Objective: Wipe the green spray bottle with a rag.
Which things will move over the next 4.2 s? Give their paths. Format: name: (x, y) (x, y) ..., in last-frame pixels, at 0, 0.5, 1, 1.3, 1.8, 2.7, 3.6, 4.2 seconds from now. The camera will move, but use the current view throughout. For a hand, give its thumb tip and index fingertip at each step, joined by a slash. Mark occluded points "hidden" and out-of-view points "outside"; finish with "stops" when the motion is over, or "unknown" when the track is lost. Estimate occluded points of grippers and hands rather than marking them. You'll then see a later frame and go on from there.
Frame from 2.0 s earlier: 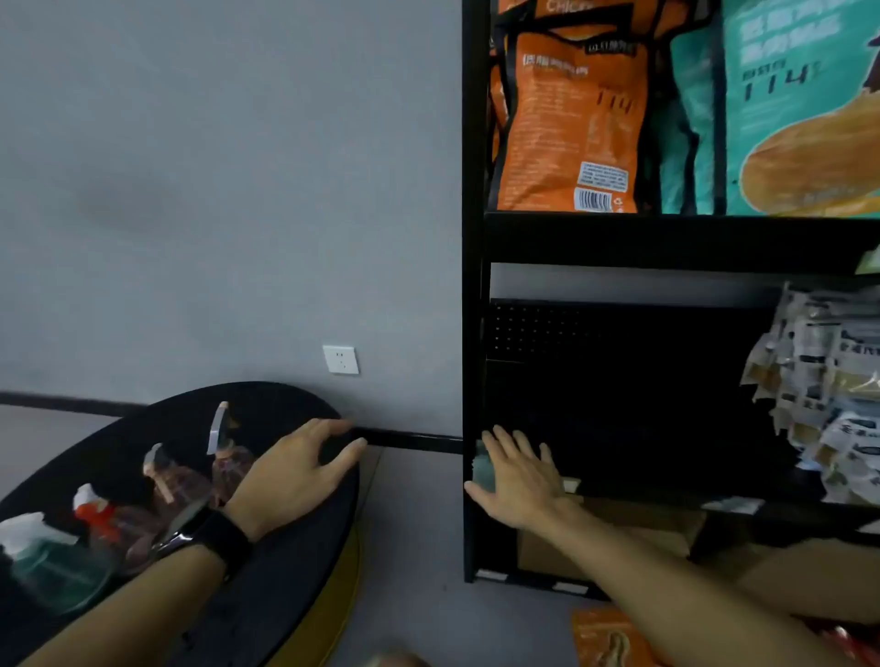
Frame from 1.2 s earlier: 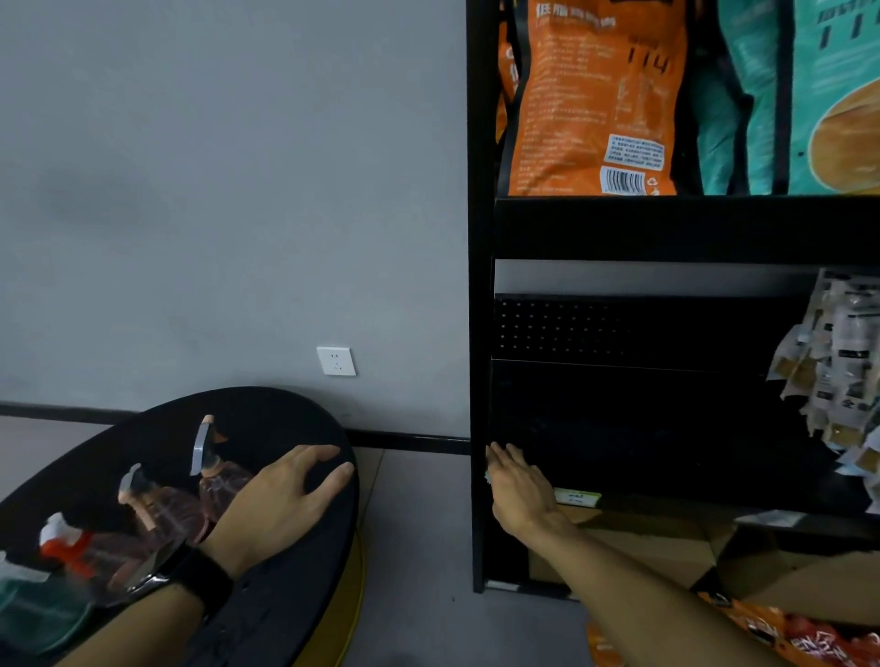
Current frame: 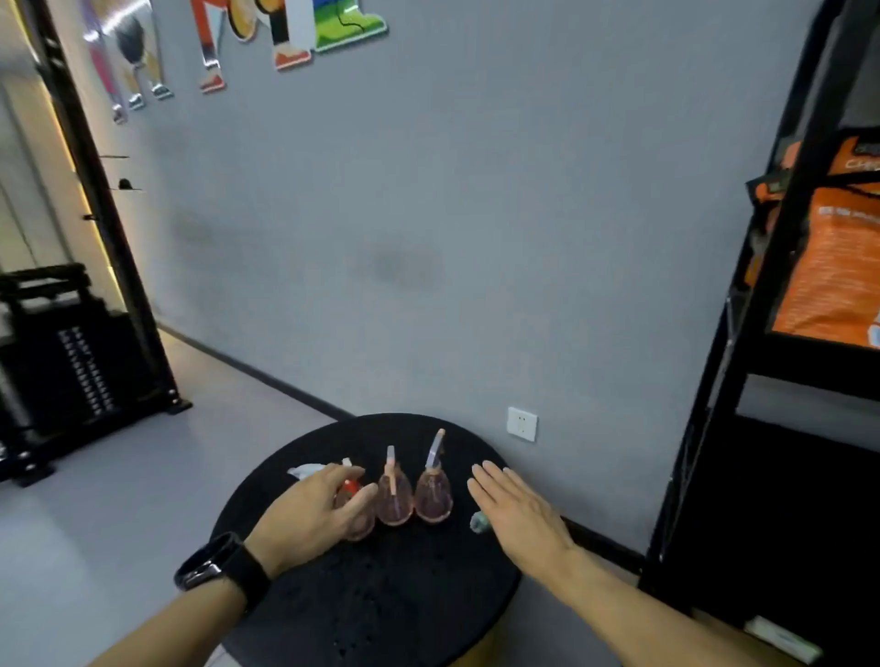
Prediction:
green spray bottle: (307, 474) (307, 474) (307, 474) (307, 474) (312, 507) (316, 476) (313, 517) (334, 558)
green knitted rag: (478, 523) (365, 544) (351, 552) (350, 551) (347, 554) (326, 450) (319, 543) (340, 573)
left hand: (376, 484)/(369, 472) (291, 522)/(284, 511) (302, 527)/(295, 521) (305, 515)/(295, 508) (316, 491)/(309, 489) (305, 427)/(292, 455) (319, 471)/(323, 497) (334, 518)/(352, 535)
right hand: (514, 542)/(479, 506) (397, 560)/(358, 520) (381, 555)/(347, 524) (376, 536)/(347, 522) (369, 535)/(344, 525) (350, 448)/(332, 409) (302, 570)/(318, 497) (325, 606)/(338, 528)

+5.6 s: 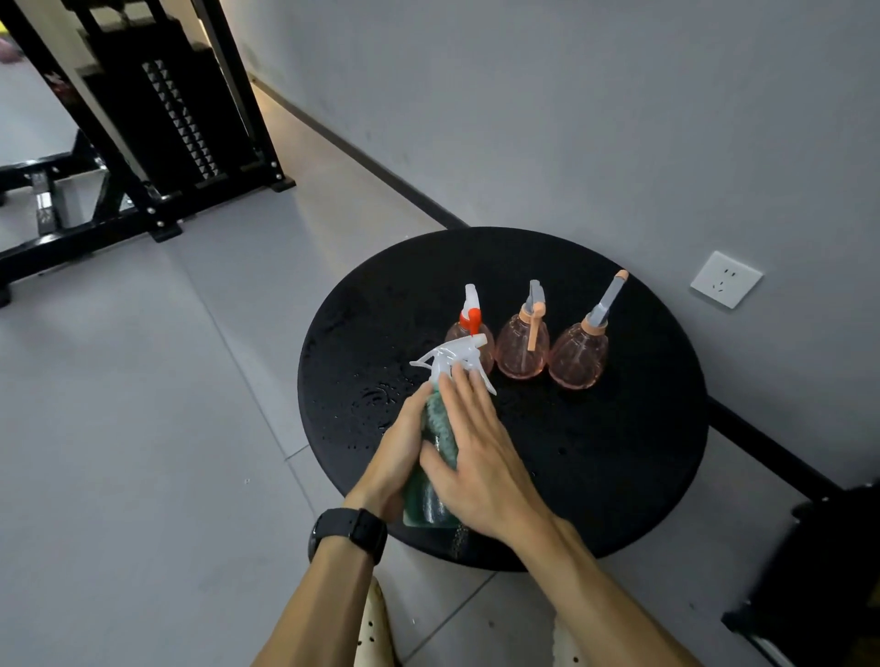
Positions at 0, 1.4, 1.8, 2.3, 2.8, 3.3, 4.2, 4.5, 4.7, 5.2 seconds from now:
green spray bottle: (430, 461) (430, 445) (428, 448) (428, 441) (455, 429) (439, 420) (439, 409) (446, 418) (451, 438) (440, 412)
green knitted rag: (441, 426) (439, 423) (437, 425) (444, 428) (467, 412) (438, 426) (448, 413) (453, 404) (459, 394) (447, 402)
left hand: (439, 385)/(471, 401) (432, 372)/(467, 395) (433, 375)/(462, 400) (427, 377)/(460, 405) (458, 391)/(492, 418) (432, 380)/(483, 399) (423, 368)/(474, 379) (450, 386)/(485, 393) (455, 389)/(491, 397) (438, 373)/(481, 381)
right hand: (419, 438)/(445, 363) (421, 438)/(439, 367) (419, 438)/(437, 366) (416, 461)/(441, 368) (439, 433)/(469, 349) (429, 447)/(455, 374) (425, 419)/(463, 354) (438, 406)/(467, 349) (446, 391)/(471, 339) (436, 410)/(461, 347)

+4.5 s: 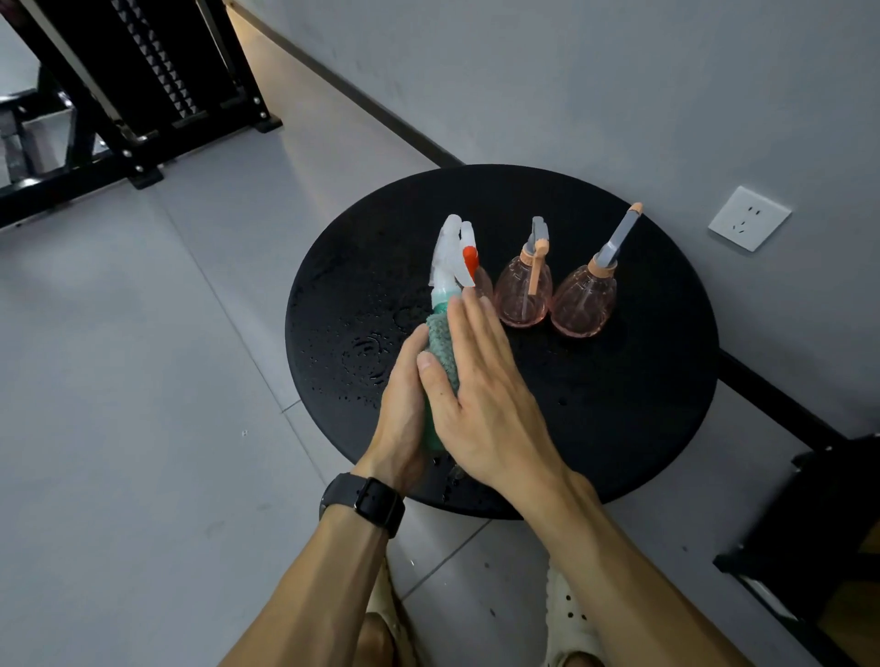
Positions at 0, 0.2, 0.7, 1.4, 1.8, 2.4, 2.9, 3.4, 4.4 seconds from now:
green spray bottle: (436, 364) (441, 386) (429, 358) (442, 378) (429, 360) (427, 386) (426, 357) (435, 381) (443, 389)
green knitted rag: (443, 348) (449, 338) (435, 345) (447, 334) (428, 352) (437, 329) (429, 341) (439, 328) (451, 323)
left hand: (440, 330)/(478, 337) (446, 333)/(486, 342) (427, 316)/(475, 325) (456, 332)/(488, 315) (431, 322)/(480, 349) (435, 322)/(481, 319) (420, 308)/(465, 318) (450, 315)/(485, 317) (450, 328)/(488, 326)
right hand: (425, 350)/(459, 288) (435, 334)/(463, 277) (422, 354)/(452, 285) (442, 339)/(465, 279) (420, 363)/(448, 299) (431, 332)/(453, 274) (422, 356)/(450, 290) (436, 338)/(459, 278) (447, 332)/(471, 276)

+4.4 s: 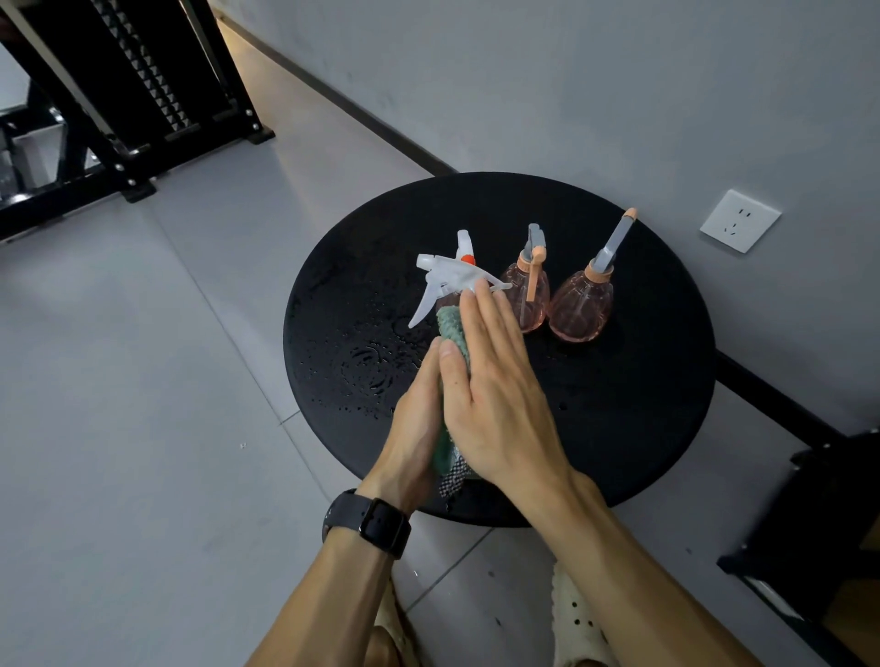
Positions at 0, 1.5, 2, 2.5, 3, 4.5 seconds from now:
green spray bottle: (445, 399) (424, 380) (438, 388) (427, 383) (432, 382) (437, 392)
green knitted rag: (452, 333) (436, 350) (455, 337) (442, 351) (452, 347) (451, 342)
left hand: (451, 337)/(489, 335) (416, 321)/(465, 328) (439, 325)/(479, 327) (412, 317)/(470, 332) (437, 321)/(473, 325) (433, 328)/(476, 330)
right hand: (450, 342)/(471, 286) (430, 367)/(452, 300) (446, 341)/(464, 280) (434, 364)/(453, 298) (443, 353)/(461, 290) (442, 346)/(460, 285)

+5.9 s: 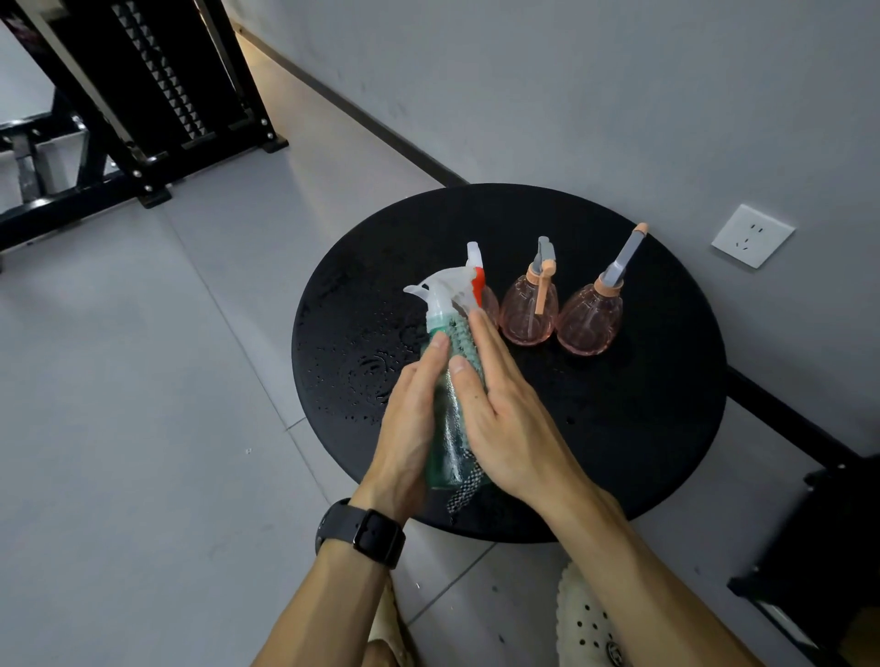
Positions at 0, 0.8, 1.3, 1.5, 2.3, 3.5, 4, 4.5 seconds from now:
green spray bottle: (447, 406) (400, 377) (393, 378) (386, 374) (393, 375) (425, 399) (443, 413) (464, 451)
green knitted rag: (466, 352) (487, 351) (420, 357) (404, 365) (409, 361) (455, 371) (468, 360) (479, 345)
left hand: (452, 331)/(483, 343) (334, 344)/(402, 329) (368, 360)/(436, 352) (375, 369)/(433, 346) (377, 352)/(450, 340) (430, 335)/(465, 369) (453, 342)/(472, 363) (485, 362)/(500, 364)
right hand: (456, 355)/(470, 303) (497, 336)/(497, 290) (424, 376)/(441, 311) (403, 391)/(414, 319) (415, 383)/(423, 313) (440, 365)/(451, 312) (464, 362)/(462, 309) (487, 349)/(481, 299)

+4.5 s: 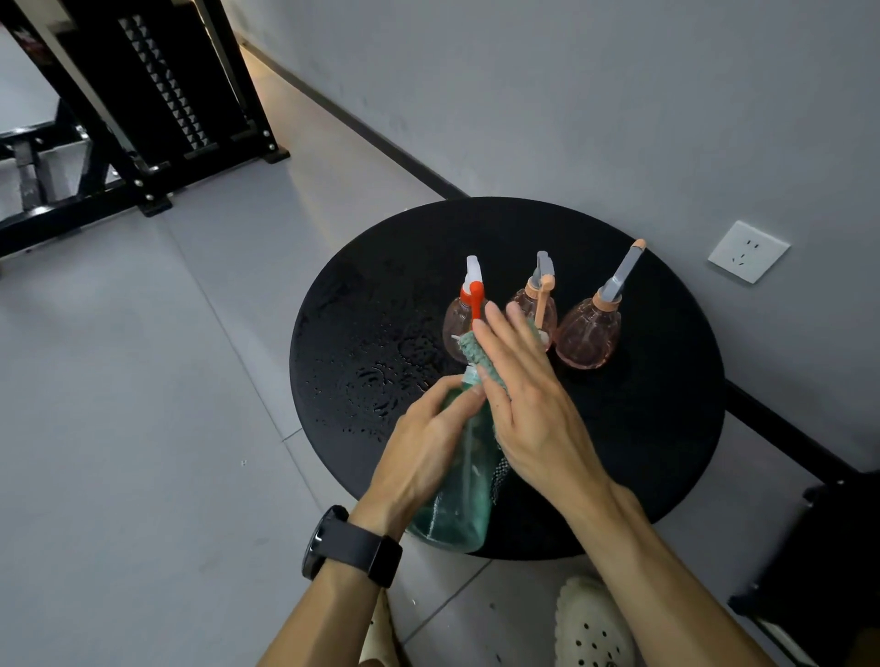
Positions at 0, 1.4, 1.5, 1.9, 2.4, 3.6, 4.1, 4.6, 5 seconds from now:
green spray bottle: (462, 468) (439, 428) (437, 425) (444, 434) (434, 439) (442, 454) (449, 433) (448, 422) (431, 425)
green knitted rag: (478, 360) (476, 364) (473, 364) (506, 350) (445, 380) (482, 360) (444, 370) (477, 366) (523, 354)
left hand: (484, 378)/(499, 380) (440, 344)/(446, 355) (441, 342)/(450, 348) (465, 354)/(456, 372) (441, 366)/(464, 380) (459, 377)/(460, 375) (473, 392)/(477, 403) (467, 403)/(466, 362) (447, 377)/(437, 356)
right hand: (486, 364)/(480, 314) (483, 376)/(477, 322) (479, 378)/(473, 324) (508, 343)/(508, 296) (446, 388)/(442, 332) (494, 368)/(482, 314) (463, 380)/(438, 314) (489, 382)/(464, 319) (530, 363)/(524, 307)

